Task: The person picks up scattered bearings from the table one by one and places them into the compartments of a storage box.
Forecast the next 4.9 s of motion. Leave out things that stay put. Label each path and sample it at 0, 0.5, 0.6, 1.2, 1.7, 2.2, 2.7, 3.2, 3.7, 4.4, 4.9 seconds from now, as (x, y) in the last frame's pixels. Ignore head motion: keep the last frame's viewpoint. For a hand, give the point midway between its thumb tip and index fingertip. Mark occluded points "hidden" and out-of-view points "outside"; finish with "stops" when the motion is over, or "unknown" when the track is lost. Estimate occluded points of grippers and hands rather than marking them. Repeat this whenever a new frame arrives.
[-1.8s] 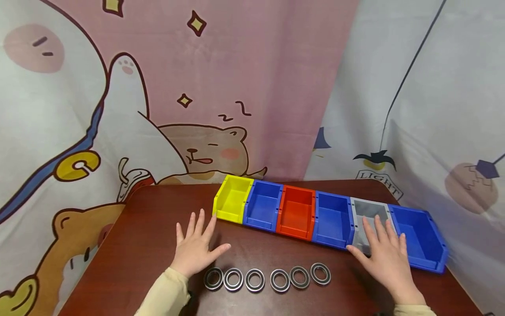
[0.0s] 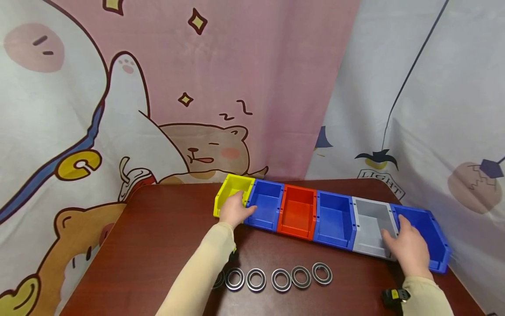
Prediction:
multicolored compartment storage box: (317, 218) (317, 218) (316, 218) (302, 214) (277, 216) (265, 220) stops
left hand: (252, 201) (252, 201) (251, 202) (231, 201) (204, 212) (194, 220) stops
right hand: (399, 225) (401, 226) (401, 226) (385, 218) (357, 214) (343, 214) (342, 215) (341, 214) (340, 214) (339, 223) (326, 249)

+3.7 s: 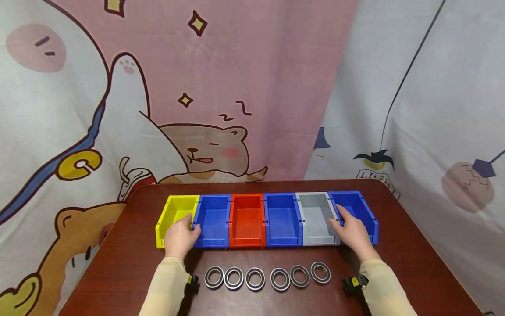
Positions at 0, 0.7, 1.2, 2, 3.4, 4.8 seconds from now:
metal ring bearing: (320, 272) (320, 272) (320, 272) (320, 272) (337, 261) (351, 217)
right hand: (339, 214) (337, 223) (324, 248) (318, 271) (333, 262) (349, 218)

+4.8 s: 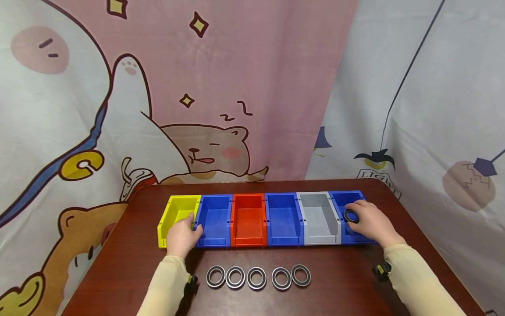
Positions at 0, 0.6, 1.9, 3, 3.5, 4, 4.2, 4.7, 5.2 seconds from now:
right hand: (350, 217) (347, 218) (347, 219) (340, 225) (318, 249) (303, 270) (299, 276) (297, 283) (297, 282)

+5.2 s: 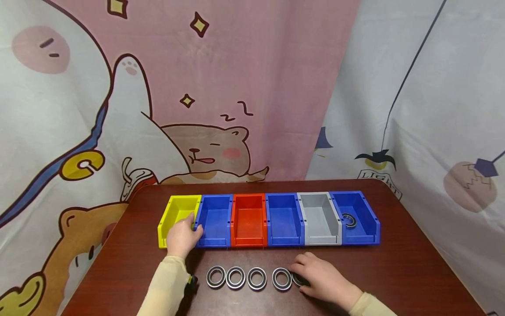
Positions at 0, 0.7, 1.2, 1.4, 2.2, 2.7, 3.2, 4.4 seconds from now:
metal ring bearing: (301, 276) (308, 266) (320, 231) (323, 222) (315, 219) stops
right hand: (297, 282) (305, 266) (317, 233) (319, 224) (313, 220) (311, 220) (311, 221) (315, 219)

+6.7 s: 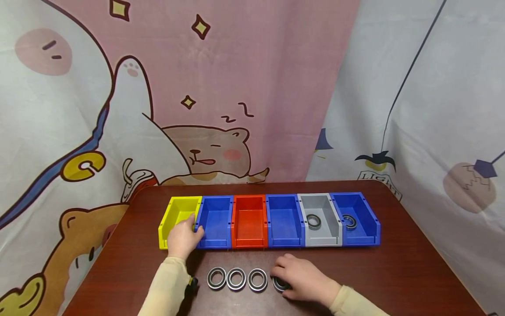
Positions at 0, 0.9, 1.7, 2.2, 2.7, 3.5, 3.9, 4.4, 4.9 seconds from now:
metal ring bearing: (282, 281) (286, 267) (288, 223) (284, 219) (281, 221) stops
right hand: (280, 287) (282, 269) (285, 226) (281, 221) (279, 223) (281, 225) (280, 225) (278, 222) (299, 215)

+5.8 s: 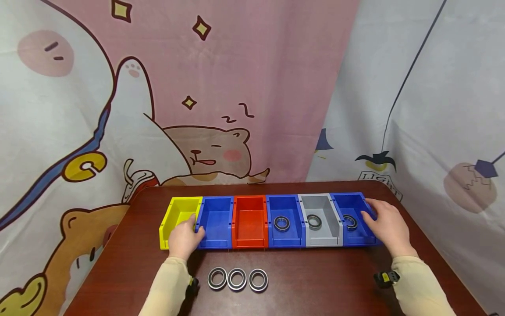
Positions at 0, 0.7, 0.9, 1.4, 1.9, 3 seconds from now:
left hand: (199, 222) (199, 222) (199, 222) (199, 222) (199, 227) (221, 260)
right hand: (368, 209) (374, 215) stops

